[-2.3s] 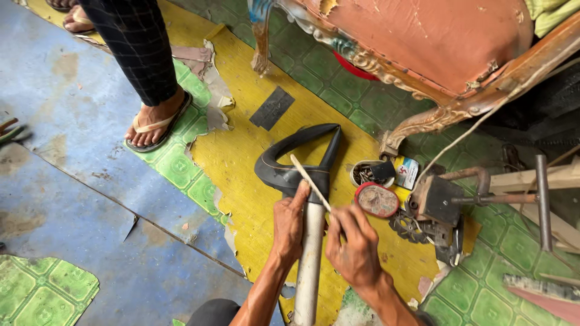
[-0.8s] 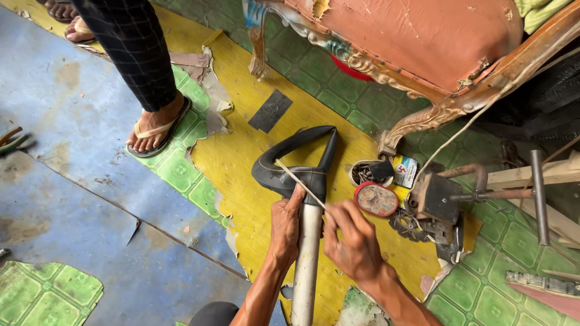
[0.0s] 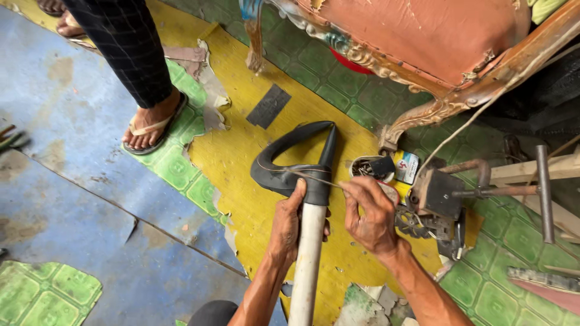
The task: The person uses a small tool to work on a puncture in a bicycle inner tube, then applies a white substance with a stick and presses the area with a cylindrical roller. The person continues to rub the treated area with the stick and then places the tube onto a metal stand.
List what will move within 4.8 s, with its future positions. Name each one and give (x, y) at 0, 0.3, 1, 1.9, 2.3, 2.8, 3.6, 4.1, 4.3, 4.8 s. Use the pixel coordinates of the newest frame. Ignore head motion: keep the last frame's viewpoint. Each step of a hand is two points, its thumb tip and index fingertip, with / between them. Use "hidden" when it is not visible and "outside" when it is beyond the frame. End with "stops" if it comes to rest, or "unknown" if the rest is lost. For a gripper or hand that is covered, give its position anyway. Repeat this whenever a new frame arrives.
thin white hacksaw blade: (343, 187) (339, 190) (352, 181) (360, 174) (362, 171) (361, 172) (346, 185) (353, 175) (353, 178) (358, 171)
left hand: (298, 181)/(321, 202) (294, 180)/(322, 198) (297, 180)/(328, 198) (304, 182)/(326, 201) (308, 185)/(324, 202) (305, 184)/(321, 196) (299, 179)/(324, 192) (299, 180)/(326, 195) (300, 181)/(325, 199) (307, 184)/(322, 202)
right hand: (349, 196)/(343, 187) (349, 193)/(338, 186) (355, 187)/(341, 185) (357, 186)/(346, 187) (358, 181)/(345, 178) (352, 189)/(343, 187) (350, 188)/(338, 183) (354, 184)/(341, 178) (351, 183)/(340, 178) (359, 185)/(347, 179)

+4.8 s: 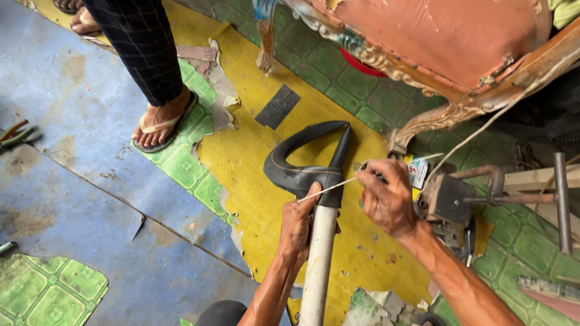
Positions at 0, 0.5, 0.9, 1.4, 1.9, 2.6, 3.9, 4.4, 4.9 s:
thin white hacksaw blade: (367, 175) (367, 176) (364, 180) (363, 174) (365, 173) (370, 173) (356, 187) (365, 175) (360, 184)
left hand: (315, 186)/(329, 205) (317, 187)/(331, 205) (310, 183)/(332, 200) (303, 181)/(332, 196) (305, 182)/(334, 198) (316, 191)/(330, 199) (308, 183)/(336, 195) (309, 184)/(331, 200) (311, 188)/(325, 202)
right hand: (368, 188)/(356, 182) (362, 188)/(351, 181) (364, 189)/(351, 180) (358, 183)/(350, 181) (363, 185)/(352, 184) (363, 191)/(356, 192) (364, 192)/(351, 185) (365, 192)/(351, 185) (358, 191)/(344, 187)

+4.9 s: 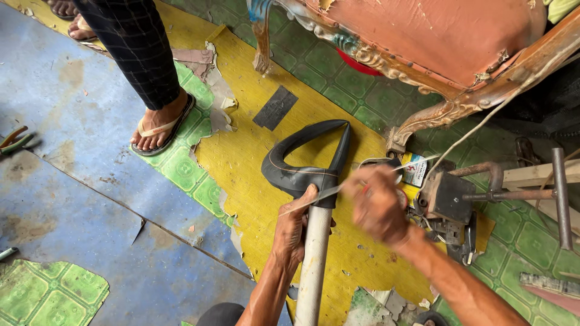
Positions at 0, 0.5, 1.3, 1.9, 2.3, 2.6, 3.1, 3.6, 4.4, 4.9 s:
black rubber inner tube: (304, 174) (304, 174) (303, 173) (302, 173) (298, 171) (298, 175) (299, 178) (289, 197) (254, 206) (242, 198)
white cylindrical pipe: (314, 264) (315, 267) (311, 265) (313, 263) (307, 258) (303, 252) (300, 252) (279, 265) (265, 239) (265, 239)
thin white hacksaw blade: (359, 183) (353, 191) (356, 181) (342, 196) (362, 176) (345, 228) (340, 220) stops
red-rimmed oval lid: hidden (397, 199) (397, 199) (397, 199) (397, 199) (397, 199) (397, 199) (397, 199) (365, 206) (363, 205)
left hand: (310, 188)/(324, 202) (304, 185)/(326, 199) (300, 185)/(325, 196) (299, 184)/(322, 198) (290, 183)/(312, 197) (289, 184)/(309, 200) (288, 187)/(312, 201) (276, 203)/(281, 211) (221, 184)/(222, 184) (206, 180)/(203, 181)
right hand: (357, 190)/(343, 186) (355, 195)/(338, 186) (354, 190)/(344, 183) (353, 194)/(339, 189) (358, 182)/(354, 176) (345, 216)/(344, 216) (318, 198)/(303, 194) (310, 216)/(301, 199) (364, 189)/(373, 176) (358, 222)/(360, 227)

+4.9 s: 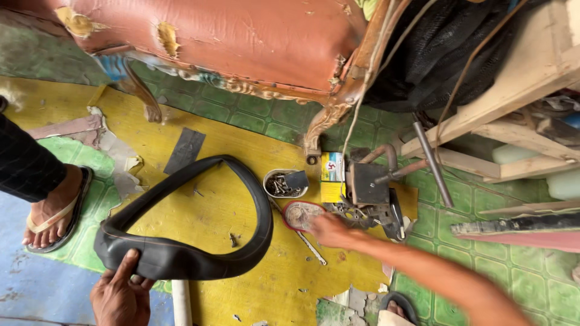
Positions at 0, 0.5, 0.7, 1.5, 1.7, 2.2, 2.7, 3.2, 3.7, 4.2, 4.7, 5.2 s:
black rubber inner tube: (181, 255) (184, 252) (183, 254) (191, 241) (195, 242) (185, 244) (181, 255) (191, 270) (163, 268) (187, 272) (242, 244) (284, 260)
old metal iron with heating coil: (391, 220) (387, 219) (388, 244) (367, 254) (367, 254) (367, 254) (367, 254) (370, 258) (375, 256) (381, 254) (428, 251) (428, 251)
white power cord with plug: (362, 95) (362, 95) (362, 95) (362, 95) (377, 93) (531, 293) (487, 256) (494, 225) stops
left hand: (132, 253)/(130, 255) (134, 250)/(134, 248) (133, 253)/(133, 249) (156, 236)/(155, 230) (154, 239)/(154, 236) (144, 238)/(146, 235) (136, 253)/(142, 246) (147, 274)/(153, 266) (103, 290)/(103, 277) (156, 293)/(150, 279) (195, 276)/(182, 256) (237, 291)/(223, 270)
right hand: (311, 230)/(316, 233) (376, 205)/(387, 200) (386, 235)/(390, 234) outside outside outside (508, 280)/(507, 263) (352, 233)/(357, 225) (344, 233)/(344, 219) (323, 228)/(323, 217) (392, 235)/(380, 221) (357, 219)/(333, 217)

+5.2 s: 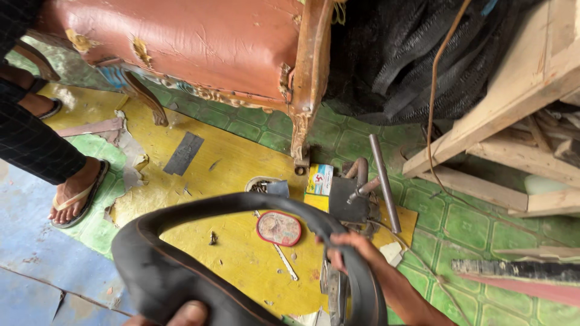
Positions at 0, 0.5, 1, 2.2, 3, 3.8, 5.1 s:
black rubber inner tube: (240, 267) (358, 237) (362, 224) (347, 211) (348, 216) (349, 231) (349, 233)
left hand: (178, 288)/(172, 266) (248, 283)/(242, 259) (293, 231)/(300, 235) (311, 197)/(316, 200) (319, 207)/(321, 212) (334, 233)/(340, 237) (327, 236)/(332, 235)
right hand: (331, 236)/(313, 232) (449, 148)/(427, 111) (436, 166)/(428, 155) (379, 221)/(376, 213) (356, 234)/(357, 214) (377, 249)/(379, 235) (352, 256)/(356, 245)

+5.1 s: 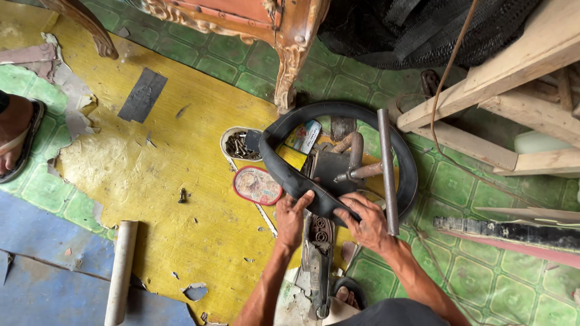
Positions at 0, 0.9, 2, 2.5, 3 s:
left hand: (312, 193)/(316, 192) (318, 191)/(313, 198) (319, 184)/(320, 187) (316, 183)/(313, 181) (313, 183)/(313, 182)
right hand: (335, 213)/(339, 202) (348, 211)/(361, 167) (340, 203)/(343, 199) (342, 190)/(343, 186) (334, 196)/(339, 193)

